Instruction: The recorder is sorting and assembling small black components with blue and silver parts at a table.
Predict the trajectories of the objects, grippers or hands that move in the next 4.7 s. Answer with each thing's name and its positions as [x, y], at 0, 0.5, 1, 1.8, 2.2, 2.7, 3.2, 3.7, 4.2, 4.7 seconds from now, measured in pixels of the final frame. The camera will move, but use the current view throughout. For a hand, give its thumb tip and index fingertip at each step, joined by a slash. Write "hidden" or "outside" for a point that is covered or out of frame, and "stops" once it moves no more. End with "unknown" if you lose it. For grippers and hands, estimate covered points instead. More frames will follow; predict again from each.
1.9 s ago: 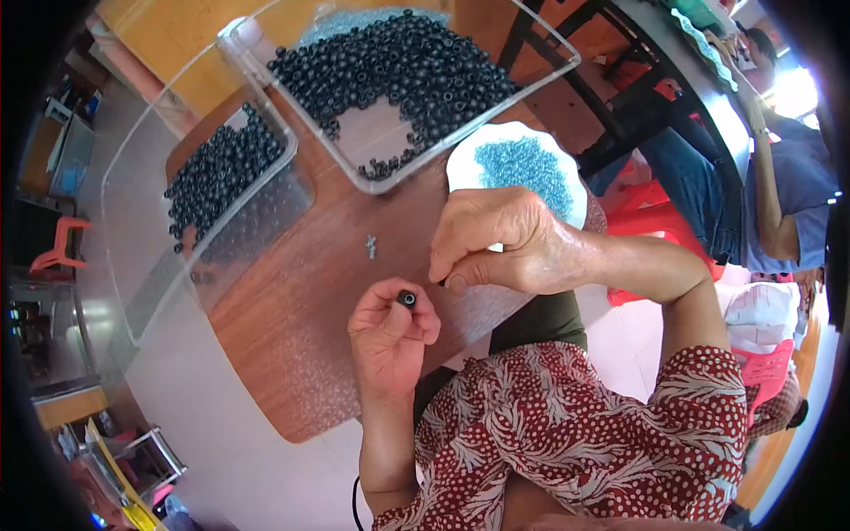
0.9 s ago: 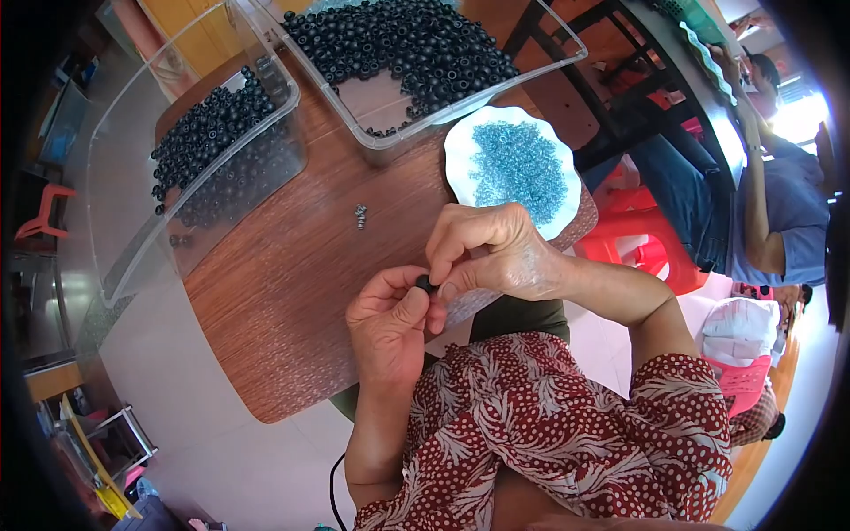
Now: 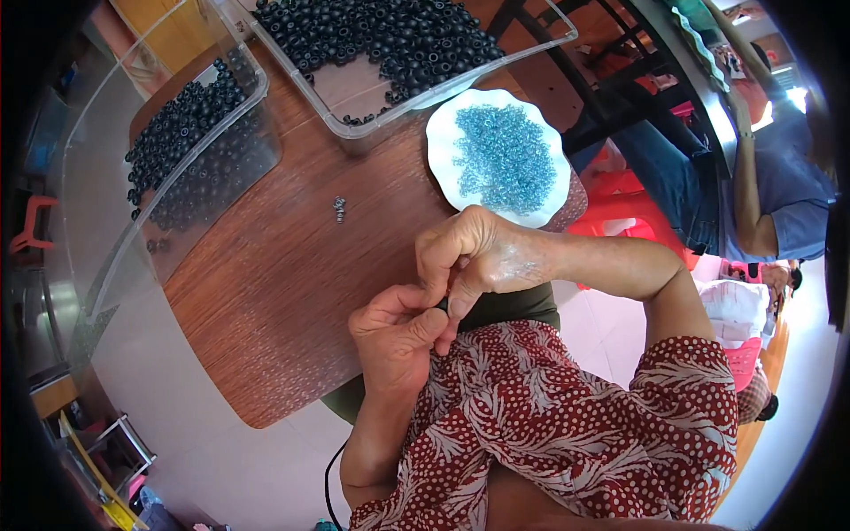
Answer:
large black bead: [442, 304] [258, 249] hidden hidden hidden hidden hidden hidden hidden hidden
large black bead: hidden hidden hidden hidden hidden hidden [408, 88] [393, 248] [379, 269] [388, 291]
left hand: [439, 312]/[437, 298] [262, 262]/[244, 233] [544, 273]/[534, 162] [445, 292]/[443, 273] [412, 252]/[410, 243] [406, 248]/[406, 240] [391, 240]/[388, 226] [385, 257]/[372, 234] [379, 276]/[370, 248] [375, 298]/[382, 276]
right hand: [454, 321]/[429, 305] [448, 308]/[409, 259] [410, 320]/[395, 331] [514, 343]/[484, 358] [421, 44]/[409, 37] [387, 97]/[381, 95] [417, 94]/[404, 84] [405, 248]/[396, 232] [398, 277]/[382, 254] [407, 297]/[386, 273]

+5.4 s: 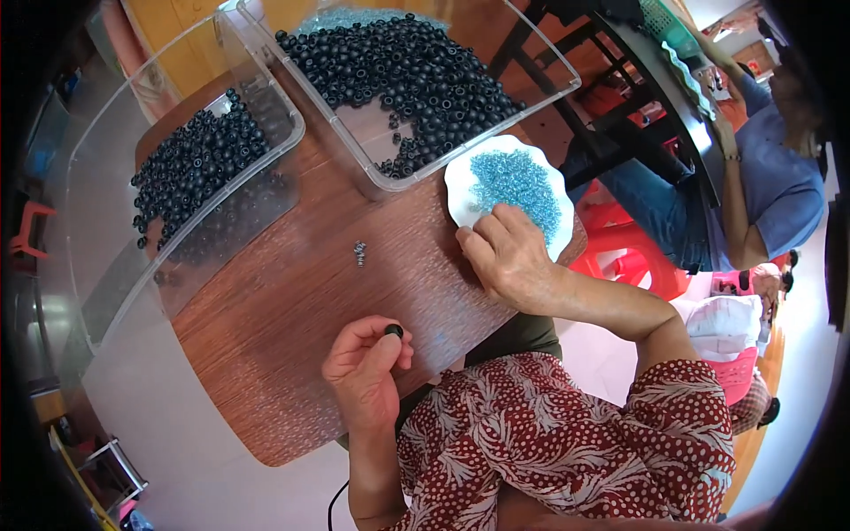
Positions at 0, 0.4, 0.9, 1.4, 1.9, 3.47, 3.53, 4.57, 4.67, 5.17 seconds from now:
large black bead: [393, 332] [391, 329] [397, 330] [395, 329] [389, 332] [412, 366] [417, 359] [429, 320] [438, 307] [455, 265]
white plate of blue parts: [510, 196] [515, 194] [521, 192] [524, 190] [516, 203] [507, 269] [507, 265] [483, 251] [490, 240] [504, 211]
left hand: [389, 335]/[385, 323] [390, 333]/[386, 322] [396, 336]/[390, 322] [396, 334]/[390, 320] [391, 333]/[389, 325] [418, 371]/[404, 366] [423, 362]/[410, 357] [435, 325]/[423, 317] [443, 313]/[433, 305] [458, 270]/[451, 262]
right hand: [477, 252]/[470, 238] [493, 251]/[486, 241] [508, 248]/[501, 243] [514, 248]/[508, 243] [486, 286]/[482, 269] [526, 272]/[536, 262] [528, 267]/[537, 257] [488, 161]/[495, 154] [519, 151]/[524, 149] [534, 218]/[529, 211]

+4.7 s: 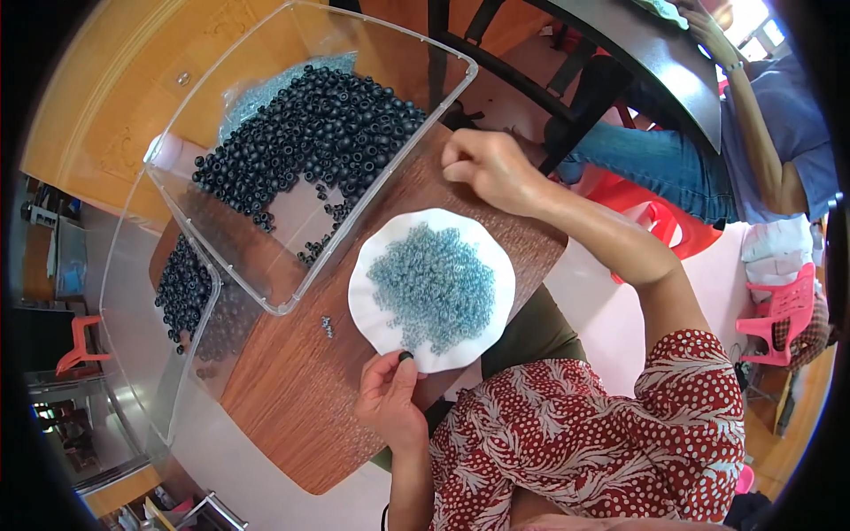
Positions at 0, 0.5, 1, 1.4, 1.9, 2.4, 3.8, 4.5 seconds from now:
large black bead: [405, 357] [409, 317] [377, 379] [374, 383] [359, 394] [321, 368] [350, 393] [362, 397]
white plate of blue parts: [432, 289] [439, 254] [440, 246] stops
small black insert: hidden hidden hidden hidden hidden hidden [354, 390] [368, 402]
left hand: [409, 362]/[401, 356] [412, 322]/[406, 314] [370, 386]/[373, 368] [376, 389]/[375, 371] [352, 401]/[362, 381] [311, 379]/[327, 358] [341, 406]/[352, 378] [356, 406]/[363, 380]
right hand: [453, 170]/[458, 165] [459, 264]/[449, 260] [395, 376]/[388, 370] [388, 391]/[380, 379] [380, 390]/[382, 373] [309, 181]/[306, 180] [366, 394]/[349, 383] [379, 401]/[370, 396]

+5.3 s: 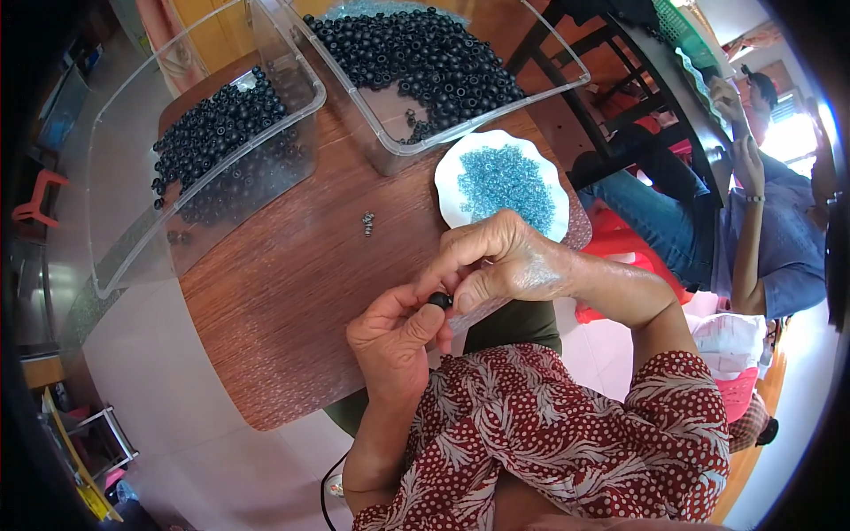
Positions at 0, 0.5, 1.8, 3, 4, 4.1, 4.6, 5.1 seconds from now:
large black bead: [438, 301] [452, 314] hidden hidden hidden hidden hidden hidden
small silver metal piece: [368, 231] [368, 231] [368, 231] [375, 242] [404, 272] [404, 270] [407, 273] [412, 273]
left hand: [435, 307]/[433, 288] [448, 317]/[447, 308] [290, 204]/[273, 180] [371, 247]/[360, 247] [401, 283]/[388, 275] [402, 283]/[387, 273] [405, 284]/[371, 260] [410, 285]/[389, 261]
right hand: [456, 315]/[427, 290] [463, 328]/[439, 312] [431, 219]/[424, 201] [419, 237]/[416, 227] [416, 270]/[415, 265] [418, 272]/[415, 263] [419, 264]/[412, 261] [425, 271]/[419, 257]

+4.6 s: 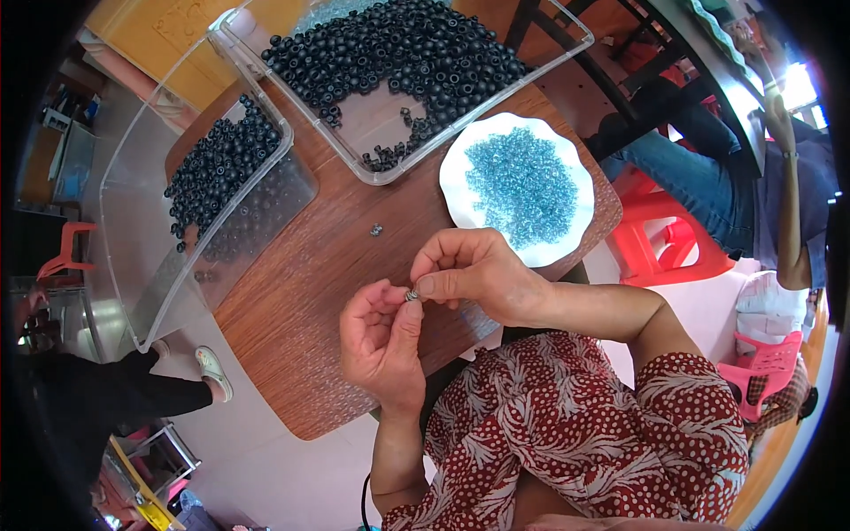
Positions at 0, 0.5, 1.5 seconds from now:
left hand: [414, 303]/[379, 284] [418, 304]/[396, 283] [405, 297]/[402, 283]

